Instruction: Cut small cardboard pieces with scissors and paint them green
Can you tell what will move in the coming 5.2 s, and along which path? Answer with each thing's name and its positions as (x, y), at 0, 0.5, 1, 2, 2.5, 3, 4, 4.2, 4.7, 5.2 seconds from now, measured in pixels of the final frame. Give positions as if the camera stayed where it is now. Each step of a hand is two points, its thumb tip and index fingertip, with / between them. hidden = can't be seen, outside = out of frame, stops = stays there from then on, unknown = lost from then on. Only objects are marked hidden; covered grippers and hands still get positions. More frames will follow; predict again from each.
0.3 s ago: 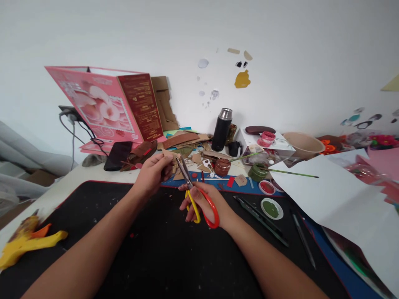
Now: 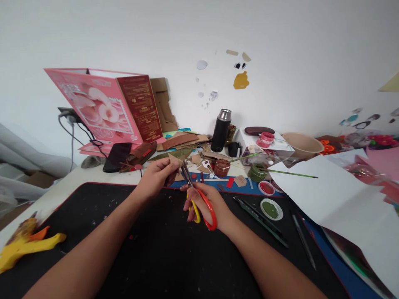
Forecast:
left hand: (181, 161)/(175, 172) (186, 165)/(175, 179) (188, 167)/(177, 181) (186, 168)/(174, 180) (184, 167)/(172, 176) (184, 168)/(173, 180) (183, 166)/(174, 178) (184, 168)/(174, 181) (185, 167)/(174, 179) (184, 168)/(173, 177)
right hand: (186, 187)/(182, 196) (185, 188)/(183, 195) (187, 186)/(186, 195) (183, 189)/(190, 200) stops

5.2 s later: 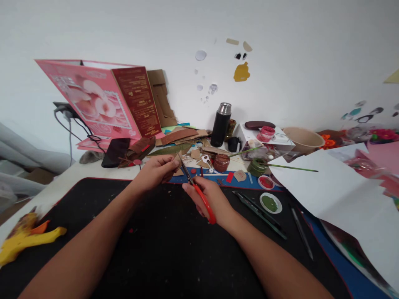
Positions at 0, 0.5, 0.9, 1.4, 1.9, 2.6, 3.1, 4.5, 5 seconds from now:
left hand: (183, 162)/(171, 172) (182, 162)/(171, 171) (184, 161)/(175, 174) (184, 161)/(175, 172) (183, 160)/(174, 170) (186, 162)/(176, 172) (186, 163)/(179, 174) (188, 165)/(178, 176) (187, 165)/(174, 173)
right hand: (182, 186)/(191, 194) (182, 186)/(191, 194) (181, 184)/(189, 193) (180, 188)/(183, 190) (180, 189)/(182, 187) (178, 198)/(179, 187) (183, 183)/(185, 192) (183, 182)/(194, 195) (182, 185)/(193, 196)

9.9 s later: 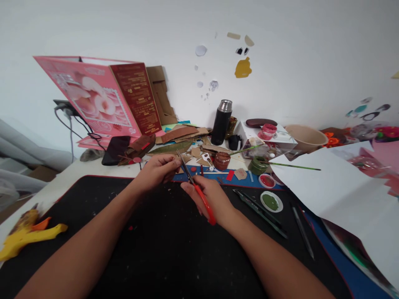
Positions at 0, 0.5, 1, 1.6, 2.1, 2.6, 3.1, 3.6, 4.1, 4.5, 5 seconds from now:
right hand: (181, 184)/(189, 194) (182, 183)/(189, 194) (180, 183)/(191, 194) (178, 186)/(184, 190) (173, 198)/(182, 190) (179, 184)/(183, 190) (180, 184)/(190, 193) (181, 184)/(191, 195) (180, 184)/(192, 195) (177, 187)/(184, 192) (173, 192)/(181, 192)

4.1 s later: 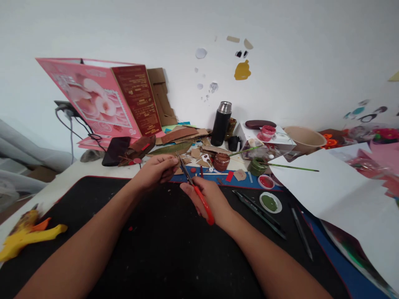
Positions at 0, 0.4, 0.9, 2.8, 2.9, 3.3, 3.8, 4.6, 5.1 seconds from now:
red and yellow scissors: (195, 187) (192, 188) (191, 190) hidden hidden (191, 187) (191, 188) (210, 172) (199, 181)
left hand: (182, 160)/(171, 170) (182, 161)/(169, 171) (182, 161)/(168, 172) (185, 156)/(180, 172) (185, 156)/(180, 172) (185, 155)/(180, 171) (186, 156)/(181, 171) (195, 188)/(200, 180) (196, 199)/(193, 202)
right hand: (180, 185)/(192, 196) (177, 188)/(184, 193) (173, 193)/(181, 192) unknown

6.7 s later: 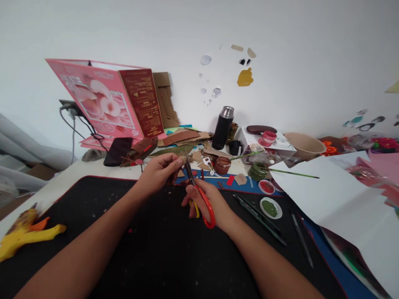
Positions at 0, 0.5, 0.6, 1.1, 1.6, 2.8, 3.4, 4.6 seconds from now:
right hand: (185, 185)/(182, 192) (185, 185)/(184, 192) (184, 185)/(184, 192) (182, 185)/(185, 193) (183, 186)/(190, 196) (179, 193)/(180, 192) (183, 190)/(181, 193) (182, 187)/(184, 195)

